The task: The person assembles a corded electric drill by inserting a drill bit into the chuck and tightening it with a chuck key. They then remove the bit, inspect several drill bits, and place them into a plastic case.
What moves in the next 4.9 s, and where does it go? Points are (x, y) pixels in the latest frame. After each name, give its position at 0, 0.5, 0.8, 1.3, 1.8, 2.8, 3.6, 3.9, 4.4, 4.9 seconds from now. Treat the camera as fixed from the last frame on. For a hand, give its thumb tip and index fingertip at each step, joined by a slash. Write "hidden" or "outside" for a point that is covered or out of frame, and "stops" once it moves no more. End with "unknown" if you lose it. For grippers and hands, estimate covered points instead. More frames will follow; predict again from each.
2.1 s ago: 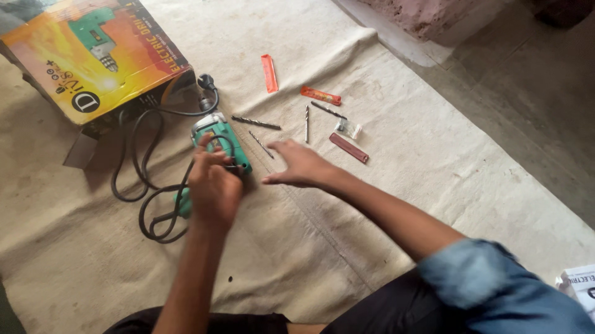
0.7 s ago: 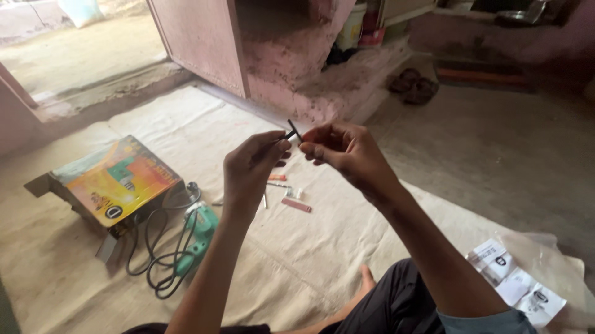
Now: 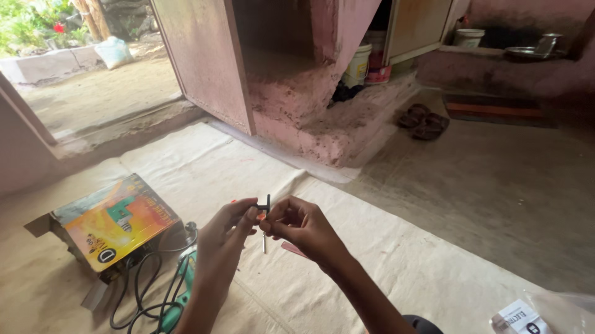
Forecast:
black T-shaped chuck key: (266, 207) (252, 228) (255, 233) (256, 235) (242, 243) (251, 266) (258, 270) (254, 267) stops
red printed drill bit sleeve with maroon back: (292, 249) (292, 249) (292, 249) (292, 249) (292, 249) hidden (271, 243) (247, 239) (232, 231) (219, 225)
left hand: (252, 212)/(253, 203) (244, 234)/(246, 228) (250, 244)/(252, 239) (252, 247)/(257, 241) (205, 242)/(247, 237) (233, 253)/(253, 259) (266, 272)/(261, 269) (251, 249)/(255, 248) (221, 238)/(234, 237) (214, 234)/(209, 231)
right hand: (262, 225)/(270, 223) (251, 243)/(256, 243) (262, 239)/(264, 239) (263, 238)/(263, 238) (252, 249)/(250, 248) (274, 231)/(280, 231) (281, 249)/(284, 253) (257, 246)/(258, 248) (252, 229)/(251, 238) (243, 230)/(240, 224)

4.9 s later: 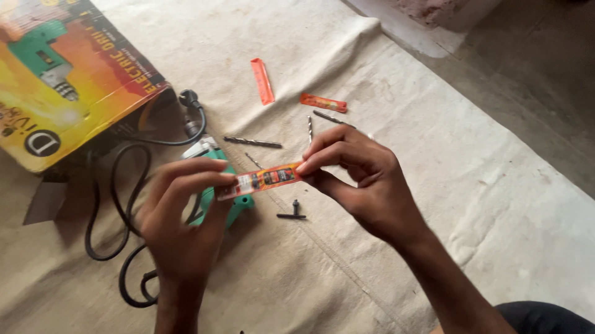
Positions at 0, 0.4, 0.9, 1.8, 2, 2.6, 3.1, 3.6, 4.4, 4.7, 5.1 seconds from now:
red printed drill bit sleeve with maroon back: (263, 179) (273, 184) (281, 170) (284, 162) (284, 166) (297, 159) (274, 169) (278, 165) (276, 172) (271, 174) (297, 177)
left hand: (237, 182)/(225, 178) (232, 199)/(213, 214) (246, 187)/(237, 190) (290, 193)/(281, 166) (287, 194)/(276, 162) (266, 192)/(257, 169) (209, 185)/(202, 164) (220, 181)/(208, 156) (233, 180)/(223, 177) (214, 180)/(215, 174) (262, 189)/(265, 182)
right hand: (304, 180)/(301, 171) (307, 174)/(321, 175) (309, 155)/(321, 151) (291, 174)/(285, 142) (288, 177)/(282, 145) (313, 159)/(326, 120) (312, 178)/(331, 134) (317, 172)/(326, 134) (312, 171)/(318, 163) (313, 176)/(316, 168) (319, 165)/(319, 160)

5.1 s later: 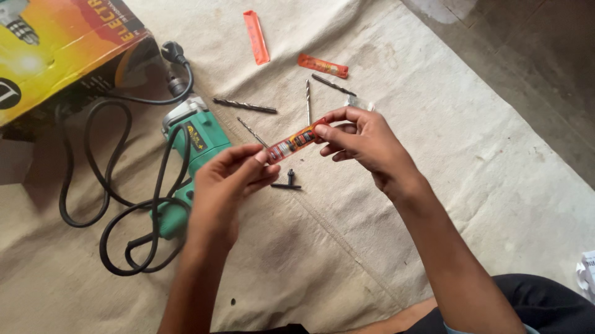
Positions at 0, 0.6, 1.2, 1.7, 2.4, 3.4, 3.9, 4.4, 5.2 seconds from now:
red printed drill bit sleeve with maroon back: (296, 142) (300, 153) (295, 166) stops
thin silver drill bit: (253, 133) (253, 133) (253, 133) (256, 136) (265, 144) (312, 104) (325, 98) (328, 87) (287, 114)
left hand: (258, 154)/(260, 147) (265, 163)/(268, 160) (262, 157)/(257, 140) (253, 153)/(254, 145) (259, 152)/(257, 148) outside/(80, 329) unknown
right hand: (319, 130)/(318, 126) (321, 142)/(314, 146) (321, 126)/(323, 114) (266, 171)/(259, 146) (272, 153)/(268, 147) (300, 126)/(286, 114) (306, 124)/(294, 114) (305, 117)/(296, 109) (307, 122)/(290, 118)

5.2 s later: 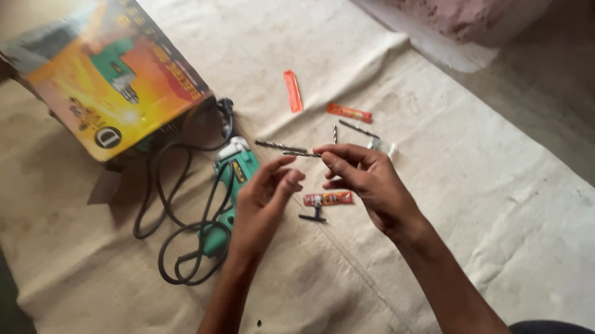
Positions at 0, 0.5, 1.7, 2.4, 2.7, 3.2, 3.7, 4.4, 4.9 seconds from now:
thin silver drill bit: (305, 154) (306, 163) (290, 167) (301, 165) (304, 156) (316, 161) (292, 154) (285, 170) (293, 190)
left hand: (297, 175)/(294, 158) (281, 174)/(291, 163) (266, 171)/(273, 164) (285, 189)/(279, 175) (276, 174)/(270, 166) (282, 182)/(288, 176) (243, 167)/(274, 153) (209, 171)/(284, 145) (228, 165)/(312, 166)
right hand: (329, 160)/(317, 156) (334, 158)/(333, 149) (322, 169)/(322, 162) (326, 163)/(321, 151) (344, 152)/(341, 139) (352, 153)/(349, 140) (331, 171)/(334, 163) (311, 206)/(322, 168) (306, 258)/(314, 139)

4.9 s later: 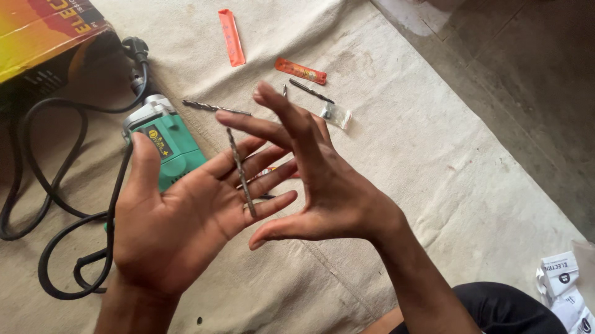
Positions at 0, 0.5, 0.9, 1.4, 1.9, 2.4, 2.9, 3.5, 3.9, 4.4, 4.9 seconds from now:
thin silver drill bit: (241, 173) (247, 175) (259, 163) (259, 157) (255, 172) (251, 175) (256, 160) (255, 158) (252, 163) (247, 166) (245, 171)
left hand: (130, 133)/(267, 139) (132, 133)/(272, 142) (120, 135)/(256, 137) (133, 131)/(228, 126) (95, 130)/(244, 141) (87, 129)/(242, 145) (86, 125)/(234, 148) (130, 125)/(246, 154) (135, 129)/(249, 161) (143, 130)/(251, 165) (120, 152)/(240, 158)
right hand: (257, 258)/(277, 100) (245, 238)/(292, 79) (245, 224)/(347, 57) (245, 219)/(350, 53) (253, 240)/(320, 63) (253, 245)/(314, 80) (254, 226)/(314, 60) (251, 220)/(306, 69) (252, 223)/(293, 83) (253, 234)/(285, 87) (250, 239)/(282, 87)

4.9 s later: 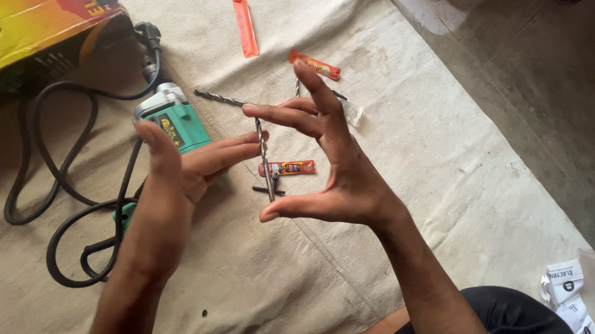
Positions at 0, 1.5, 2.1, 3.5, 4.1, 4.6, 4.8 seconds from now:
thin silver drill bit: (265, 160) (277, 134) (274, 175) (259, 156) (252, 154) (235, 132) (229, 134)
silver twist drill bit: (297, 88) (297, 88) (297, 88) (302, 113) (300, 84) (272, 94) (256, 109)
green corded electric drill: (178, 130) (178, 130) (178, 130) (168, 146) stops
left hand: (145, 133)/(256, 148) (252, 146)/(283, 155) (268, 166)/(255, 158) (257, 165)/(212, 140) (246, 176)/(238, 172) (241, 137)/(250, 143) (231, 123)/(254, 135)
right hand: (265, 229)/(310, 75) (276, 164)/(285, 97) (264, 193)/(259, 137) (307, 139)/(317, 129) (311, 121)/(302, 115) (289, 146)/(278, 136) (281, 154)/(272, 146)

